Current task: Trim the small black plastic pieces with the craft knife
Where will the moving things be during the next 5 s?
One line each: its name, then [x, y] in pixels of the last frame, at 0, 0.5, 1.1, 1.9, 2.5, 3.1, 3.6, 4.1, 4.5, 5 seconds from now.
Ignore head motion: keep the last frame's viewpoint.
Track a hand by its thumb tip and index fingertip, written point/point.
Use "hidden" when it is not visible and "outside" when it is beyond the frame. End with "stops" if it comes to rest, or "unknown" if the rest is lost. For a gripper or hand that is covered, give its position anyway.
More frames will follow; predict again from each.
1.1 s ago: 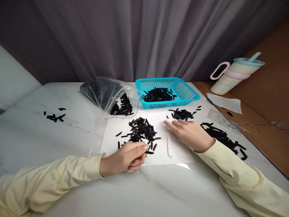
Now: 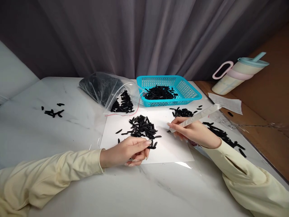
craft knife with white wrapped handle: [195, 118] [182, 123] [176, 120] [170, 122] [177, 120] [182, 120] [184, 119] [185, 119] [187, 118] [188, 120]
small black plastic piece: [151, 148] [148, 148] [149, 148] [149, 147] [148, 146] [148, 145] [147, 145] [146, 143] [147, 142] [148, 141]
left hand: [151, 141]/[143, 156] [150, 140]/[142, 155] [149, 141]/[141, 156] [147, 141]/[139, 154] [147, 140]/[139, 153] [146, 139]/[138, 154] [146, 137]/[137, 155] [145, 135]/[138, 156] [146, 136]/[140, 154] [146, 135]/[141, 153]
right hand: [169, 124]/[174, 132] [154, 149]/[158, 150] [152, 142]/[159, 143] [153, 141]/[158, 142] [155, 140]/[157, 141] [158, 141]/[163, 146] [156, 139]/[165, 145] [155, 137]/[164, 143] [155, 135]/[164, 143] [153, 136]/[162, 144]

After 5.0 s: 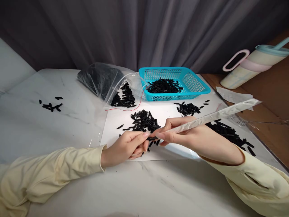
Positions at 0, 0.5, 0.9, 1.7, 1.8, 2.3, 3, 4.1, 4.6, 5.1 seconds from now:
craft knife with white wrapped handle: [207, 119] [208, 119] [210, 120] [207, 117] [208, 116] [214, 112] [191, 156] [171, 143] stops
small black plastic piece: hidden hidden hidden hidden hidden hidden hidden [155, 144] [157, 150] [159, 153]
left hand: [148, 132]/[143, 150] [143, 134]/[147, 151] [143, 138]/[146, 149] [146, 135]/[142, 149] [146, 135]/[142, 149] [148, 135]/[147, 144] [164, 90]/[166, 92] [153, 141]/[155, 144] [153, 150]/[160, 152] [153, 156]/[162, 152]
right hand: [157, 134]/[166, 142] [158, 135]/[165, 143] [157, 135]/[162, 141] [161, 133]/[166, 140] [161, 132]/[168, 140] [165, 127]/[174, 136] [173, 129]/[168, 126] [158, 146]/[156, 148] [162, 150]/[157, 153] [167, 152]/[158, 152]

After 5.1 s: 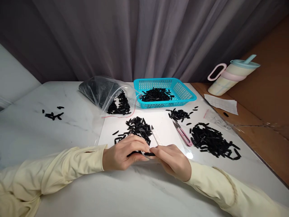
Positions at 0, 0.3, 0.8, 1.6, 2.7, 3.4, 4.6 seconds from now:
craft knife with white wrapped handle: [158, 143] [158, 143] [158, 143] [158, 143] [158, 143] [163, 151] [187, 116]
small black plastic piece: [149, 154] [150, 155] [150, 154] [150, 156] [150, 158] [146, 151] [145, 149]
left hand: [145, 157]/[151, 152] [143, 155]/[151, 152] [144, 155]/[151, 153] [143, 153]/[145, 159] [142, 155]/[144, 164] [144, 146]/[135, 159] [143, 143]/[131, 153]
right hand: [156, 154]/[150, 154] [156, 154]/[150, 154] [153, 157]/[152, 159] [150, 159]/[150, 157] [151, 161]/[155, 164] [159, 145]/[160, 147] [168, 125]/[174, 133]

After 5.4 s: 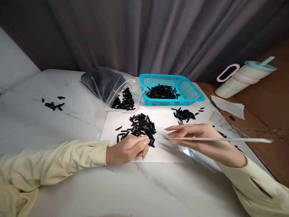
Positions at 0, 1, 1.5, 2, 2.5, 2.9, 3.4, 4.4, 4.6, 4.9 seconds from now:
craft knife with white wrapped handle: [217, 139] [215, 153] [175, 176] [182, 169] [185, 150] [212, 135] [227, 148] [196, 169] [225, 147] [224, 158]
small black plastic piece: [151, 145] [150, 140] [148, 135] [150, 138] [152, 139] [152, 141] [153, 139] [151, 135] [156, 136] [159, 144]
left hand: [149, 139]/[140, 154] [147, 134]/[138, 150] [146, 128]/[140, 144] [146, 131]/[142, 148] [147, 134]/[141, 153] [148, 138]/[142, 157] [147, 137]/[141, 156] [149, 131]/[146, 146] [154, 136]/[152, 149] [156, 147]/[155, 159]
right hand: [172, 141]/[176, 145] [157, 142]/[170, 150] [159, 148]/[154, 155] [158, 137]/[158, 143] [169, 136]/[162, 131] [173, 141]/[171, 139] [165, 143]/[175, 153] [164, 136]/[162, 139] [174, 134]/[173, 139] [174, 135]/[164, 133]

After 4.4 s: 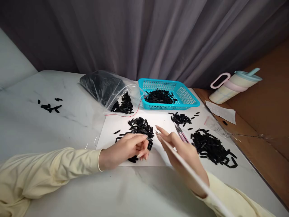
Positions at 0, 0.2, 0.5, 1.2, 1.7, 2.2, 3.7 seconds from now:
craft knife with white wrapped handle: [192, 173] [218, 151] [217, 162] [204, 183] [173, 168] [158, 156] [158, 156]
small black plastic piece: [149, 139] [154, 140] [157, 148] [158, 154] [158, 134] hidden hidden
left hand: [147, 135]/[144, 150] [152, 140]/[150, 153] [154, 151]/[153, 163] [156, 151]/[155, 171] [151, 133]/[152, 142] [155, 100]/[156, 101] [139, 152]/[131, 134]
right hand: [161, 140]/[159, 143] [171, 138]/[170, 143] [171, 139]/[161, 137] [163, 150]/[166, 166] [163, 146]/[160, 145] [169, 139]/[160, 135] [169, 136]/[163, 138]

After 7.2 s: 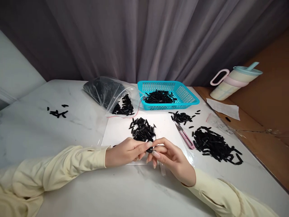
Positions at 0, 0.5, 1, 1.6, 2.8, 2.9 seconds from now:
right hand: [154, 152]/[152, 148] [154, 156]/[151, 157] [155, 155]/[150, 157] [159, 154]/[151, 156] [156, 154]/[152, 151] [155, 155]/[153, 150]

